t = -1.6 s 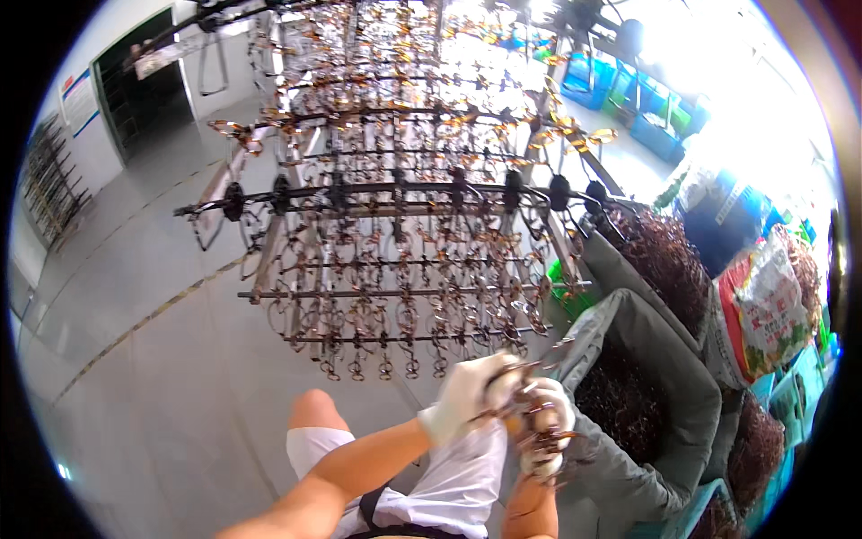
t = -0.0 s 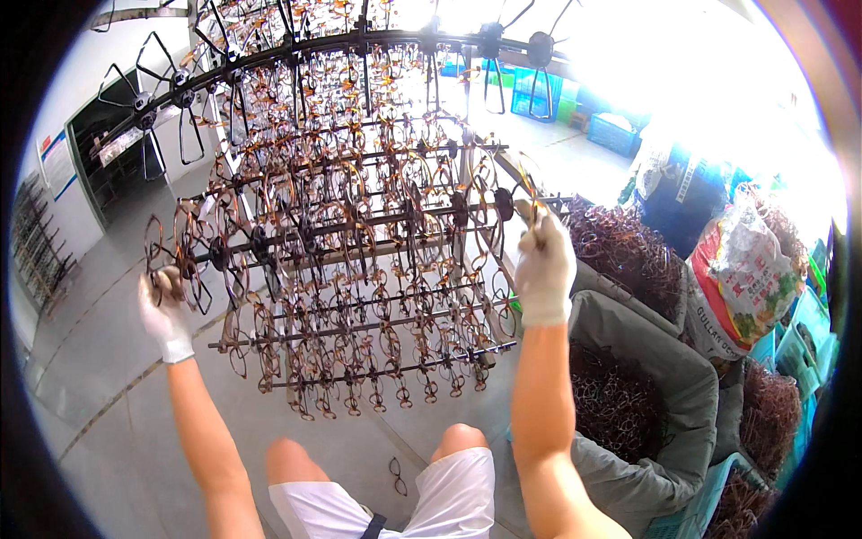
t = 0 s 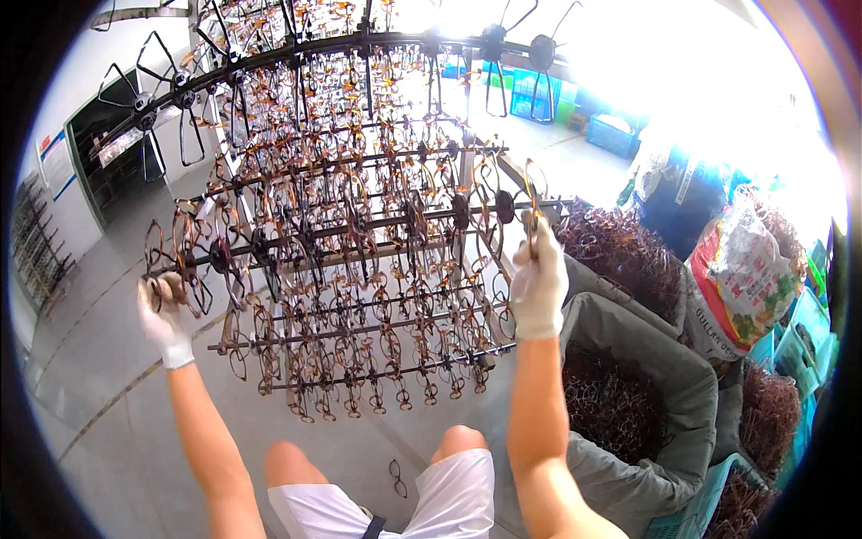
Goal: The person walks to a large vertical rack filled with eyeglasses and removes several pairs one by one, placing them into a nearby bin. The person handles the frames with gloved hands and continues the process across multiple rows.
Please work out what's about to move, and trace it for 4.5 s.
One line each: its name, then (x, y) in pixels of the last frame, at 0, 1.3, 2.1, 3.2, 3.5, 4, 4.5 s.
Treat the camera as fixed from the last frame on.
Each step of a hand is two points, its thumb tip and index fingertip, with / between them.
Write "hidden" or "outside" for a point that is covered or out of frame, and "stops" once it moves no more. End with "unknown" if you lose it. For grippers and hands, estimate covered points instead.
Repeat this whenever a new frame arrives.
bunch of amber eyeglass frames: (535, 202) (499, 290) (448, 297) (361, 227) (350, 220) (339, 319) (364, 313)
bunch of tortoiseshell eyeglass frames: (156, 263) (160, 282) (191, 323) (266, 307) (260, 273) (217, 365) (273, 402)
left hand: (143, 286)/(160, 279) (151, 314)/(154, 294) (196, 270)/(198, 265) (241, 270)/(254, 273) (254, 267)/(261, 256) (226, 333)/(228, 323) (256, 364)/(260, 354)
right hand: (549, 230)/(537, 222) (454, 261)/(446, 255) (401, 264)/(399, 246) (322, 233)/(307, 237) (314, 254)/(300, 247) (336, 315)/(329, 293) (351, 315)/(338, 300)

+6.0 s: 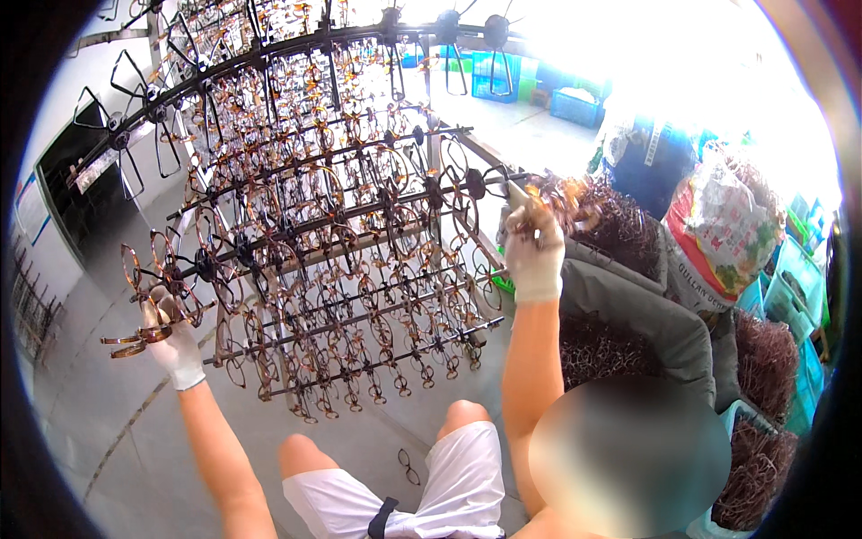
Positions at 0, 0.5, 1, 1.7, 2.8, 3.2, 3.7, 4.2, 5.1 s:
bunch of amber eyeglass frames: (555, 209) (497, 214) (460, 242) (407, 261) (327, 260) (338, 251) (493, 407) (640, 375) hidden
bunch of tortoiseshell eyeglass frames: (146, 330) (138, 341) (177, 332) (180, 333) (232, 270) (235, 280) (240, 371) hidden hidden
left hand: (142, 309)/(150, 289) (140, 343)/(136, 321) (185, 299)/(184, 283) (191, 327)/(197, 316) (225, 281)/(228, 267) (243, 287)/(243, 273) (274, 333)/(282, 330) (587, 374)/(570, 360) (218, 367)/(230, 358)
right hand: (533, 213)/(526, 213) (474, 216)/(468, 201) (453, 241)/(436, 230) (391, 263)/(392, 245) (306, 263)/(305, 236) (310, 277)/(311, 258) (470, 408)/(459, 402) (626, 379)/(626, 393) (502, 291)/(492, 294)

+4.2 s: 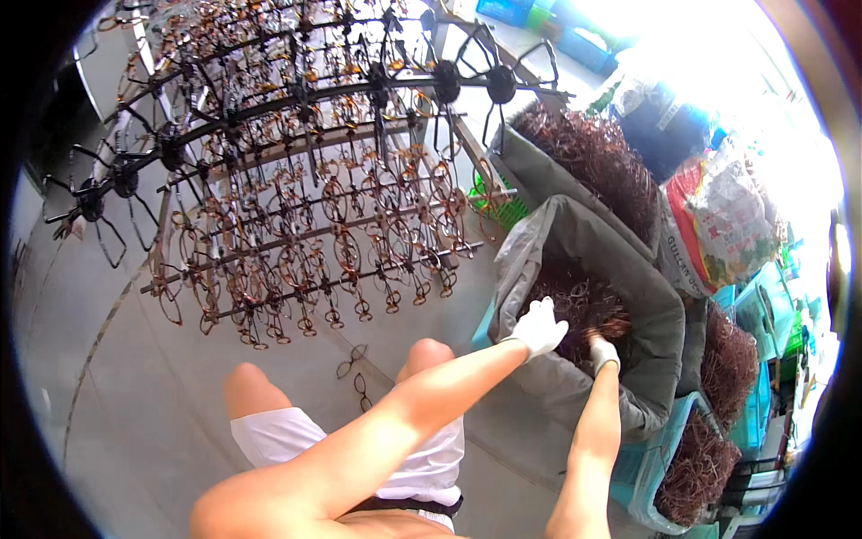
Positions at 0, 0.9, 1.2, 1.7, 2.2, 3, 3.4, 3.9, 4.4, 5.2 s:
bunch of amber eyeglass frames: hidden (465, 193) (438, 205) (451, 231) (412, 234) (339, 320) (297, 243) (299, 308) (577, 304) hidden
bunch of tortoiseshell eyeglass frames: hidden (150, 288) (153, 293) (193, 294) (176, 325) (234, 289) (222, 298) (233, 350) (545, 307) hidden
gray rod with wire clips: (330, 232) (330, 232) (330, 232) (330, 232) (330, 232) (330, 232) (330, 232) (330, 232) (330, 232) (305, 236)
left hand: (563, 322)/(544, 302) (144, 310)/(156, 296) (152, 317)/(154, 303) (180, 293)/(200, 289) (180, 297)/(187, 291) (225, 282)/(228, 276) (242, 275)/(243, 263) (251, 319)/(250, 302) (538, 333)/(532, 318) (161, 340)/(164, 332)
right hand: (595, 329)/(591, 342) (484, 213)/(471, 215) (438, 226)/(434, 219) (438, 243)/(426, 232) (410, 241)/(384, 238) (321, 281)/(324, 261) (279, 265)/(276, 257) (302, 312)/(292, 300) (566, 330)/(559, 323) (474, 168)/(467, 172)

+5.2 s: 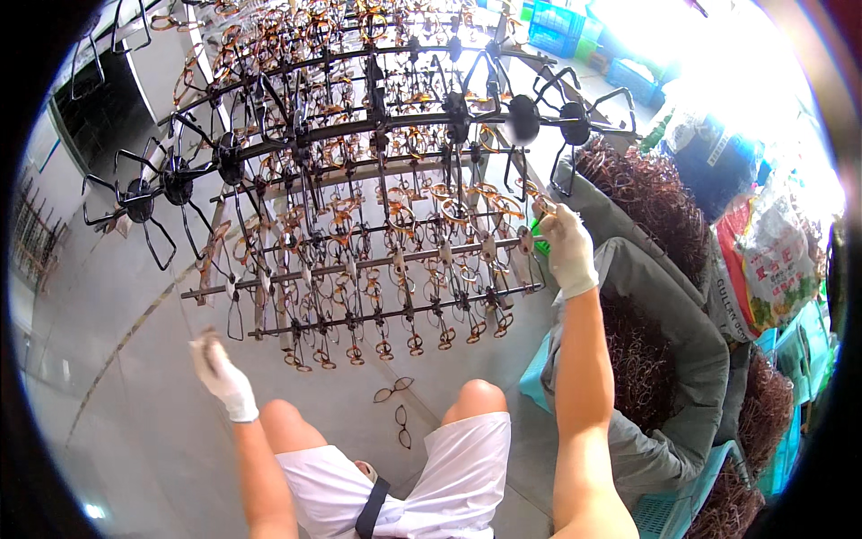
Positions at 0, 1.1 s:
amber eyeglass frame: (536, 198) (508, 235)
left hand: (210, 342)/(215, 335) (208, 309)/(214, 292)
right hand: (554, 214)/(547, 218) (517, 262)/(514, 255)

